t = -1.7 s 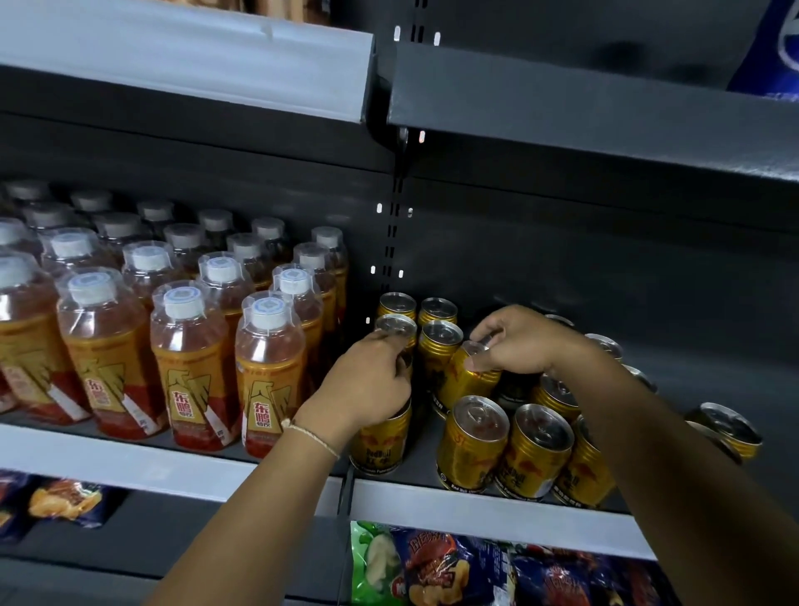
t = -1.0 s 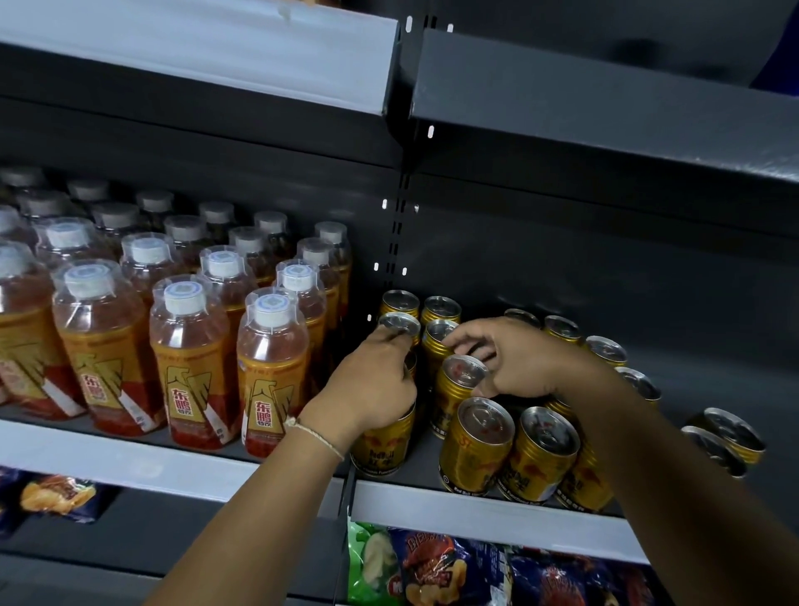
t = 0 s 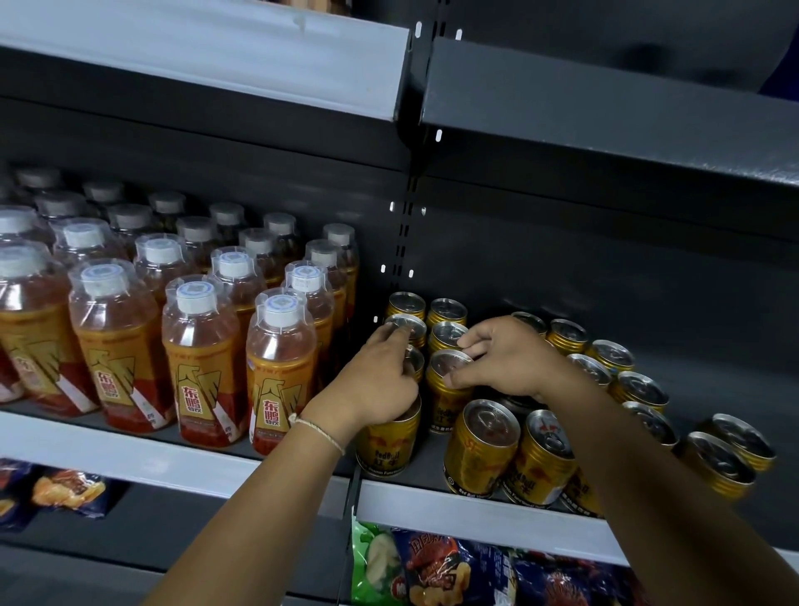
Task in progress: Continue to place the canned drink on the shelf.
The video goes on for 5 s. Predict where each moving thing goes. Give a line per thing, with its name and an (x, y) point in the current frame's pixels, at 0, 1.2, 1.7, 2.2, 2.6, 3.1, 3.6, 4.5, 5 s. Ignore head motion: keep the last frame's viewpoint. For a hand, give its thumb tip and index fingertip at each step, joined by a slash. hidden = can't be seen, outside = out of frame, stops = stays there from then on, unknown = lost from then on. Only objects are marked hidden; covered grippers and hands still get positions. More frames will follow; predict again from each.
gold Red Bull can: (481, 447) (479, 448) (448, 442) (448, 438) (449, 437) (449, 436) (461, 447) stops
left hand: (407, 366)/(407, 318) (406, 365)/(401, 317) (405, 383)/(426, 348) (403, 388)/(422, 351) (410, 454)/(351, 376) (408, 444)/(359, 383) (440, 408)/(431, 357) (481, 373)/(476, 377) (511, 384)/(488, 345)
right hand: (442, 381)/(455, 345) (485, 459)/(457, 387) (433, 433)/(450, 368) (431, 426)/(452, 366) (442, 450)/(450, 375) (433, 447)/(455, 363) (491, 393)/(495, 354) (528, 417)/(511, 384) (502, 368)/(502, 339)

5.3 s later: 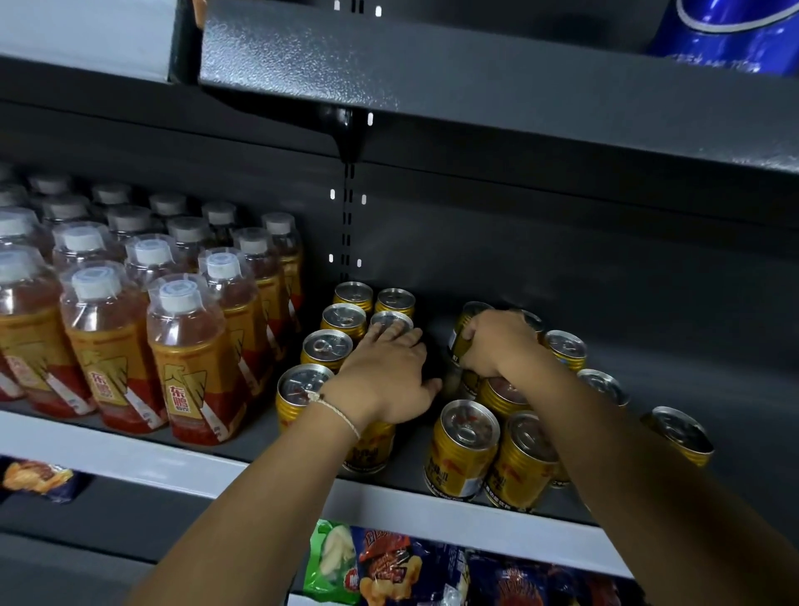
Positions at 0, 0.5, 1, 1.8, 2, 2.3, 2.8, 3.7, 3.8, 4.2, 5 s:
gold Red Bull can: (469, 331) (459, 341) (466, 348) (463, 337) (461, 336) (450, 334) (441, 330) (429, 323) stops
left hand: (441, 375)/(427, 335) (441, 378)/(427, 334) (441, 378)/(427, 331) (410, 344)/(403, 344) (412, 342)/(405, 322) (412, 341)/(407, 316) (412, 340)/(407, 315) (412, 341)/(408, 316) (411, 341)/(408, 316) (412, 342)/(411, 328) (408, 345)/(405, 343)
right hand: (459, 359)/(471, 333) (444, 333)/(466, 326) (465, 340)/(484, 296) (454, 331)/(474, 305) (451, 312)/(481, 307) (452, 324)/(460, 297) (437, 314)/(456, 305) (431, 312)/(444, 292) (431, 312)/(447, 295) (481, 312)/(494, 315) (464, 351)/(462, 313)

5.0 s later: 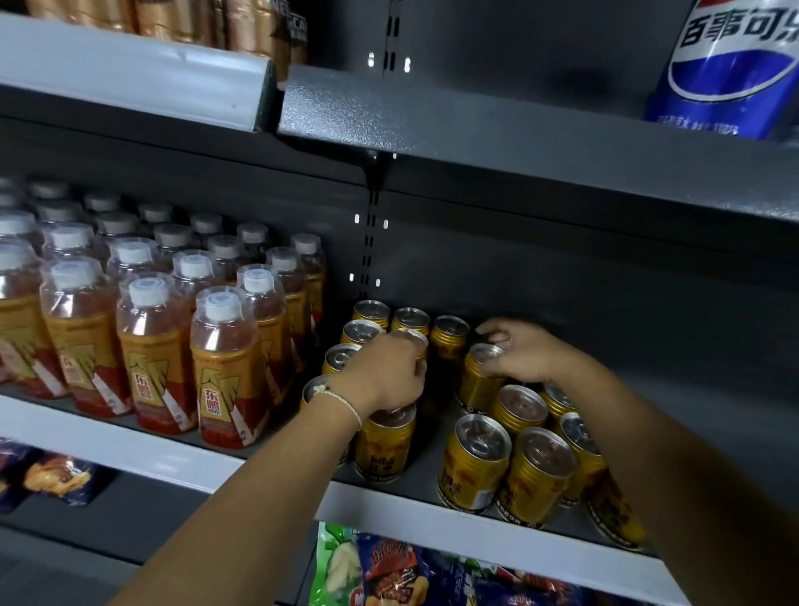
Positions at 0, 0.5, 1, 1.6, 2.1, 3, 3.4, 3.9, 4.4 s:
gold Red Bull can: (481, 376) (466, 379) (462, 378) (450, 370) (451, 371) (448, 359) stops
gold Red Bull can: (518, 410) (518, 410) (518, 410) (518, 410) (518, 410) (501, 405) (473, 397) (452, 404) (445, 405)
left hand: (424, 360)/(420, 359) (423, 360)/(421, 347) (420, 361)/(419, 349) (418, 361)/(418, 348) (419, 363)/(417, 349) (467, 419)/(445, 420) (406, 383)/(417, 365) (403, 379)/(410, 363) (412, 382)/(412, 375)
right hand: (475, 369)/(474, 333) (465, 372)/(465, 334) (456, 374)/(466, 337) (449, 370)/(453, 328) (447, 368)/(457, 326) (485, 381)/(508, 387) (471, 359)/(481, 365) (438, 381)/(451, 356) (431, 391)/(454, 356)

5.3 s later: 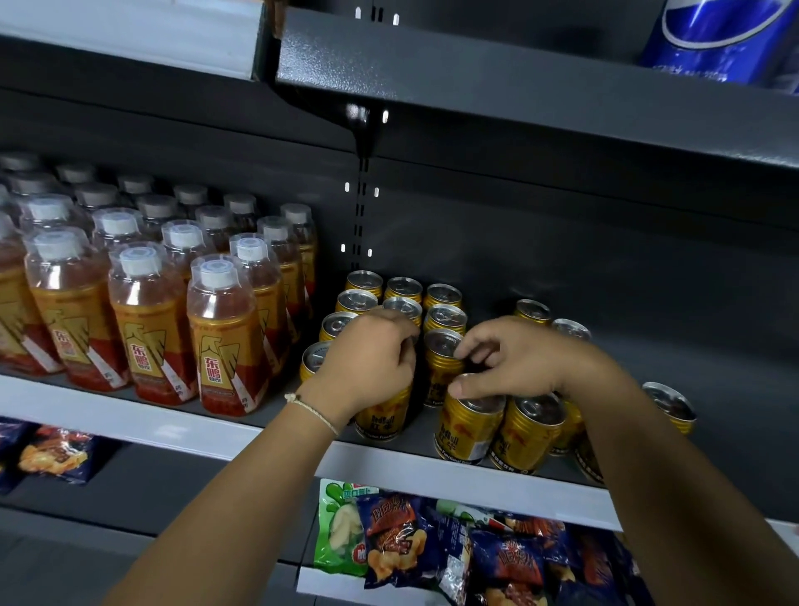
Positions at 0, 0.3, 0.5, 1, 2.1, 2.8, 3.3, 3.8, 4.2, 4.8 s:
gold Red Bull can: (469, 420) (466, 418) (452, 416) (438, 409) stops
gold Red Bull can: (527, 432) (527, 432) (527, 432) (527, 432) (527, 432) (506, 405) (495, 359) (493, 347) (492, 333) (490, 313)
left hand: (408, 344)/(416, 338) (404, 366)/(419, 353) (394, 375)/(406, 344) (418, 414)/(415, 351) (470, 328)/(469, 329) (472, 337)/(468, 343) (475, 353)/(467, 313) (474, 355)/(453, 306) stops
right hand: (446, 390)/(451, 357) (451, 414)/(453, 361) (449, 424)/(435, 356) (435, 411)/(416, 352) (510, 357)/(501, 334) (508, 404)/(490, 357) (494, 362)/(469, 319) (488, 350)/(487, 320) (483, 332)/(480, 296) (477, 315)/(477, 290)

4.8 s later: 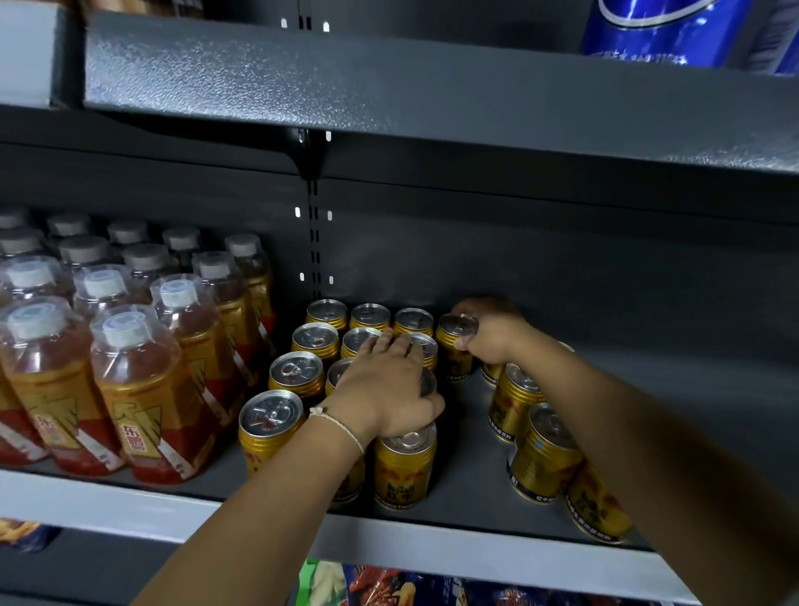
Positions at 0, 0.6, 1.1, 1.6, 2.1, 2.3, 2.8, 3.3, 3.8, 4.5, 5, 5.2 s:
gold Red Bull can: (516, 402) (516, 402) (516, 402) (516, 412) (488, 399) (476, 395) (466, 380) (464, 379) (464, 378) (466, 365) stops
gold Red Bull can: (544, 454) (544, 454) (544, 454) (544, 454) (544, 454) (544, 454) (544, 454) (544, 454) (544, 454) (566, 473) (524, 464) (502, 453)
left hand: (441, 393)/(423, 336) (441, 392)/(422, 337) (443, 392)/(427, 341) (458, 389)/(443, 376) (446, 383)/(433, 364) (432, 370)/(420, 340) (429, 372)/(422, 337) (430, 373)/(422, 339) (429, 374)/(421, 340) (513, 477)/(504, 477) (510, 477)/(482, 452) (501, 520)/(484, 480)
right hand: (451, 341)/(451, 312) (454, 340)/(455, 322) (483, 344)/(495, 340) (495, 387)/(501, 355) (488, 395)/(463, 342) (480, 396)/(453, 339) (461, 376)/(445, 326) (460, 375)/(454, 317) (456, 368)/(458, 320) (542, 453)/(516, 395) (484, 412)/(509, 405) (468, 406)/(493, 398)

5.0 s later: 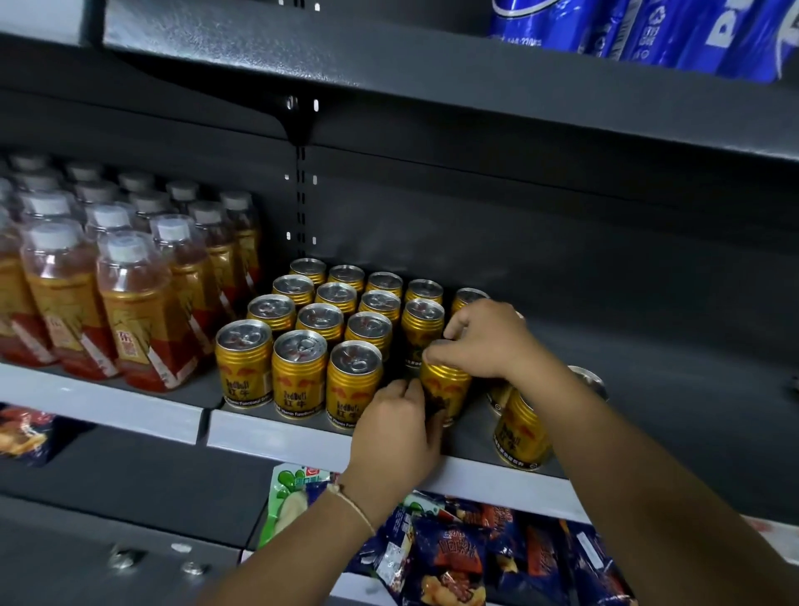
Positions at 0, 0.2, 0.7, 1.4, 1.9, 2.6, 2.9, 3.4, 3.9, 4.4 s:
gold Red Bull can: (444, 384) (431, 375) (429, 374) (419, 360) (417, 359) (418, 352) stops
gold Red Bull can: (523, 430) (523, 430) (523, 430) (523, 430) (523, 430) (523, 430) (534, 422) (475, 405) (422, 399) (411, 397)
left hand: (441, 406)/(423, 387) (430, 439)/(422, 410) (404, 455)/(416, 430) (395, 467)/(410, 458) (395, 470)/(409, 461) (436, 430)/(455, 401) (451, 428)/(471, 387) (423, 428)/(440, 380) (365, 444)/(384, 441) (350, 442)/(370, 443)
right hand: (426, 351)/(452, 351) (413, 345)/(439, 344) (413, 391)/(433, 365) (412, 376)/(434, 352) (410, 373)/(430, 349) (547, 410)/(574, 403) (498, 441)/(548, 403) (462, 426)/(476, 395) (409, 424)/(432, 379) (402, 427)/(433, 372)

